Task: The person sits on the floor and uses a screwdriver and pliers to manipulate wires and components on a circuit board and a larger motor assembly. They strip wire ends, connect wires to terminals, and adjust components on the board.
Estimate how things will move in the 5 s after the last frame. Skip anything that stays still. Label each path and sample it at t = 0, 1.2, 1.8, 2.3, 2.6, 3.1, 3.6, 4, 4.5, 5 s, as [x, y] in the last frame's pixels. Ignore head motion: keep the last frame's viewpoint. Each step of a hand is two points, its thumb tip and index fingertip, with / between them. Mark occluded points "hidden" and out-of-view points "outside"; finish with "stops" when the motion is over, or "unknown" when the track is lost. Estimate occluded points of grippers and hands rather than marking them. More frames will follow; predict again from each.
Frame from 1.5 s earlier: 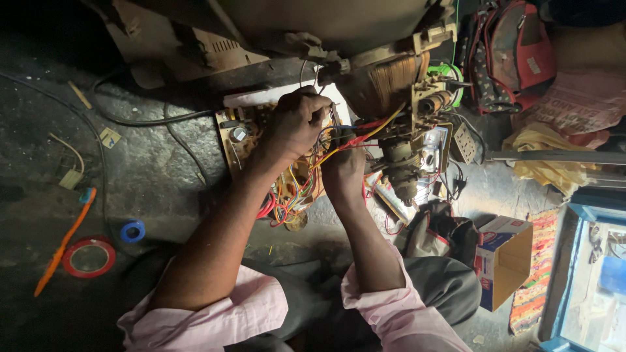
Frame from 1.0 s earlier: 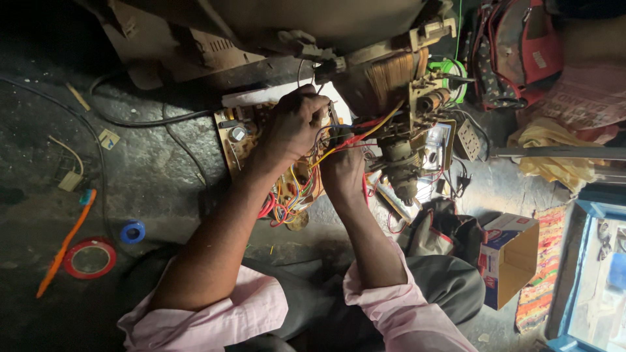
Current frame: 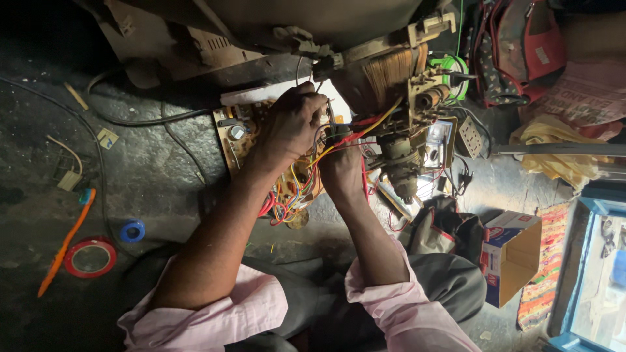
wire cutter with red and blue handles: [333, 122] [365, 161] [429, 152] [439, 139] [401, 133] [335, 123] [340, 126] [338, 118] [335, 118] [331, 122]
pair of thin television lead wires: [298, 70] hidden [315, 88] [310, 85] [300, 74] [298, 75] [298, 76] [301, 74] [301, 74] [296, 78]
left hand: [322, 113]/[324, 104] [329, 114]/[337, 95] [325, 122]/[330, 109] [304, 127]/[320, 113] [313, 110]/[310, 107] [320, 115]/[321, 111] [322, 115]/[325, 99] [330, 105]/[334, 95] [328, 104]/[330, 96] [321, 113]/[320, 104]
right hand: [328, 148]/[327, 140] [392, 145]/[378, 138] [415, 157]/[411, 150] [418, 143]/[422, 132] [368, 152]/[361, 146] [337, 130]/[339, 128] [336, 143]/[346, 128] [329, 143]/[334, 127] [327, 142]/[329, 134] [323, 149]/[323, 139]

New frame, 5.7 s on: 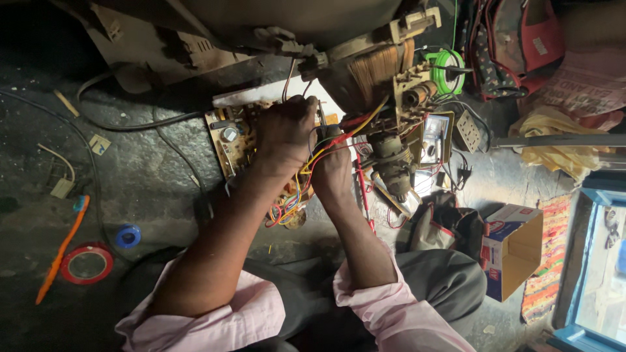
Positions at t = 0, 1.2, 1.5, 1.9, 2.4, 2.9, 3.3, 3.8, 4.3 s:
left hand: [313, 122]/[313, 102] [306, 113]/[310, 101] [307, 114]/[312, 104] [308, 123]/[313, 110] [315, 110]/[317, 104] [318, 104]/[320, 100] [317, 106]/[318, 101] [316, 113]/[316, 107] [317, 121]/[317, 108]
right hand: [315, 140]/[317, 136] [353, 135]/[349, 128] [399, 144]/[384, 140] [402, 144]/[388, 134] [335, 145]/[343, 131] [328, 143]/[331, 127] [326, 141]/[328, 136] [324, 136]/[326, 135] [321, 137]/[323, 134]

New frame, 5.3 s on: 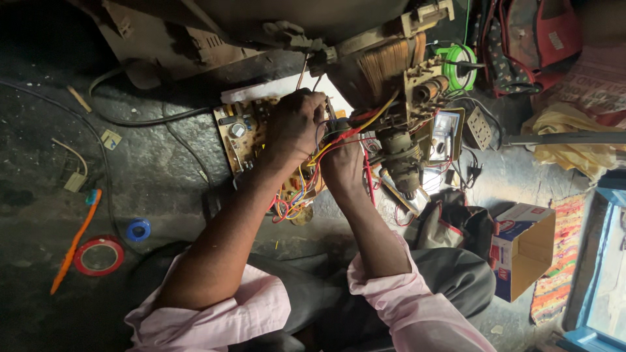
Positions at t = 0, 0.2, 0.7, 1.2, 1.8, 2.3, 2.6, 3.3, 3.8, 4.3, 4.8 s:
wire cutter with red and blue handles: [332, 115] [332, 116] [333, 112] [334, 119] [355, 159] [343, 205] [337, 233] [330, 231] [333, 239] stops
pair of thin television lead wires: [302, 73] [302, 74] [303, 76] [314, 83] [317, 80] hidden hidden hidden hidden hidden hidden
left hand: [326, 124]/[324, 101] [324, 126]/[323, 103] [334, 127]/[322, 100] [337, 116]/[317, 111] [327, 115]/[322, 98] [284, 112]/[297, 80] [281, 102]/[291, 82] [278, 98]/[283, 90] [247, 105]/[239, 93] [192, 79]/[181, 55] [158, 240]/[71, 243]
right hand: [327, 138]/[327, 132] [327, 140]/[326, 134] [332, 139]/[338, 131] [335, 140]/[336, 135] [374, 136]/[364, 136] [412, 192]/[413, 180] [349, 243]/[348, 226] [331, 242]/[334, 216] [363, 228]/[372, 206] [426, 192]/[440, 172] [464, 237]/[507, 213]

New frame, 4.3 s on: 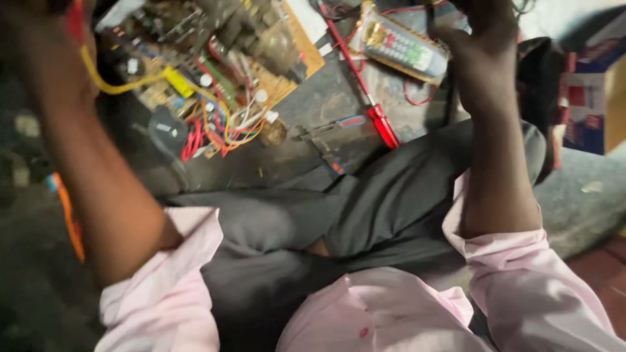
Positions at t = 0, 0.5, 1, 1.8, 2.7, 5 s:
left hand: [71, 9]/outside [53, 207]/outside outside [112, 109]/[66, 121] [160, 89]/[141, 107] [144, 101]/[142, 118]
right hand: [422, 37]/outside [444, 90]/[513, 22] outside [326, 138]/[327, 107] [289, 123]/[286, 108] unknown

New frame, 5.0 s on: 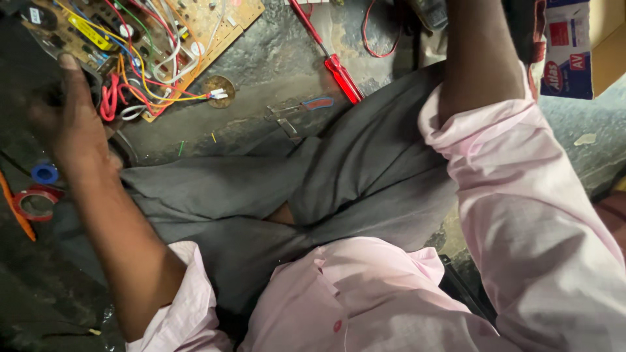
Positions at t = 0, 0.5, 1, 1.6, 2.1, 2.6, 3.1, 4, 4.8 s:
thin red wire with white connector: hidden hidden hidden [365, 138] [412, 119] [396, 112] [421, 123] [360, 118] [303, 152]
left hand: [66, 60]/[74, 83] [70, 58]/[78, 85] outside [351, 152]/[353, 125] [302, 164]/[314, 147] [280, 140]/[270, 128] [366, 144]/[366, 136] [258, 124]/[256, 116] [285, 150]/[270, 137]

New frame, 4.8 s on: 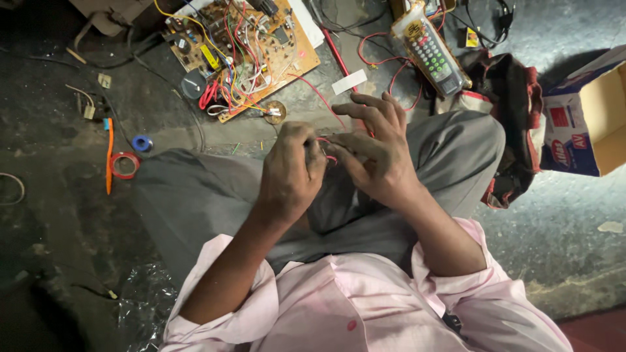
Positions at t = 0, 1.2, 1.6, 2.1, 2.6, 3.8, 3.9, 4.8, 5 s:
thin red wire with white connector: [328, 147] [322, 154] [312, 136] [251, 153] [327, 142] [336, 120] [337, 110] hidden hidden
left hand: [315, 145]/[307, 127] [275, 122]/[279, 119] [312, 153]/[313, 138] [144, 151]/[154, 144] [138, 179]/[132, 179] [315, 128]/[310, 118] [312, 121]/[308, 113] [167, 35]/[163, 42] [170, 34]/[168, 45]
right hand: [334, 154]/[330, 138] [344, 145]/[340, 123] [322, 150]/[326, 130] [323, 181]/[322, 161] [367, 112]/[363, 108] [335, 126]/[329, 112] [331, 120]/[326, 107] [228, 1]/[224, 10] [219, 26]/[210, 20]

